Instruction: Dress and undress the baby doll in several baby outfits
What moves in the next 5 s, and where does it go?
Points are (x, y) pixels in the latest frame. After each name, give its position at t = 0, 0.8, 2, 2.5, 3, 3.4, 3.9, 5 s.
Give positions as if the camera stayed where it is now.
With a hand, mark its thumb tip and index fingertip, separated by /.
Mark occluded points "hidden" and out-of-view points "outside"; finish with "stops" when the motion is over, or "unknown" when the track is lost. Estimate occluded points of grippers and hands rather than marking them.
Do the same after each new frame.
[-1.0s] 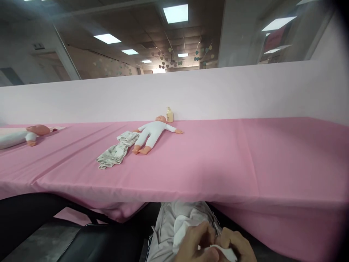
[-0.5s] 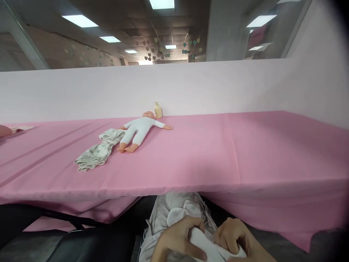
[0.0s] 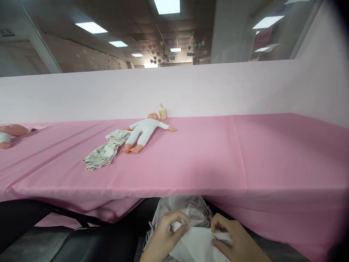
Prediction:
white baby garment with green print: (197, 243) (194, 234) (191, 189) (213, 210) (212, 240) (198, 189) (198, 215) (183, 220)
left hand: (189, 225)/(189, 227) (162, 214)/(155, 231) (175, 177)/(177, 174) (175, 199)/(179, 204) (187, 226)/(191, 228) (183, 186)/(185, 183) (186, 176)/(182, 178) (181, 205)/(179, 209)
right hand: (218, 243)/(216, 237) (229, 212)/(233, 218) (216, 164)/(214, 169) unknown

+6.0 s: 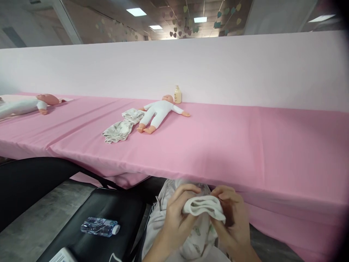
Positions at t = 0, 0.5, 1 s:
white baby garment with green print: (203, 218) (187, 184) (199, 186)
left hand: (199, 205)/(204, 201) (186, 163)/(187, 162) (185, 164)/(185, 165)
right hand: (212, 211)/(219, 200) (193, 197)/(195, 184) (224, 181)/(218, 180)

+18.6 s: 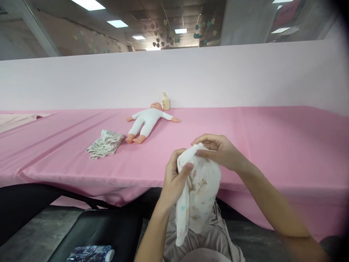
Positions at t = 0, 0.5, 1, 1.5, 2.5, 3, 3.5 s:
white baby shirt with colorful animal print: (198, 186) (194, 194) (196, 196) (187, 186) (190, 181) (190, 201) (185, 156)
left hand: (191, 161)/(192, 155) (185, 163)/(186, 166) (185, 165)/(186, 173) (173, 158)/(170, 162) (153, 179)/(155, 175) unknown
right hand: (195, 153)/(193, 148) (195, 163)/(182, 165) (187, 168)/(184, 156) (205, 151)/(199, 153) (219, 151)/(222, 157) (241, 132)/(236, 126) (196, 131)/(197, 131)

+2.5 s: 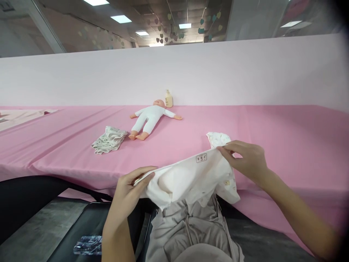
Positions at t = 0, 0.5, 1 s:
white baby shirt with colorful animal print: (191, 178) (190, 196) (186, 152)
right hand: (222, 149)/(224, 156) (245, 131)/(240, 124) (198, 129)/(199, 129)

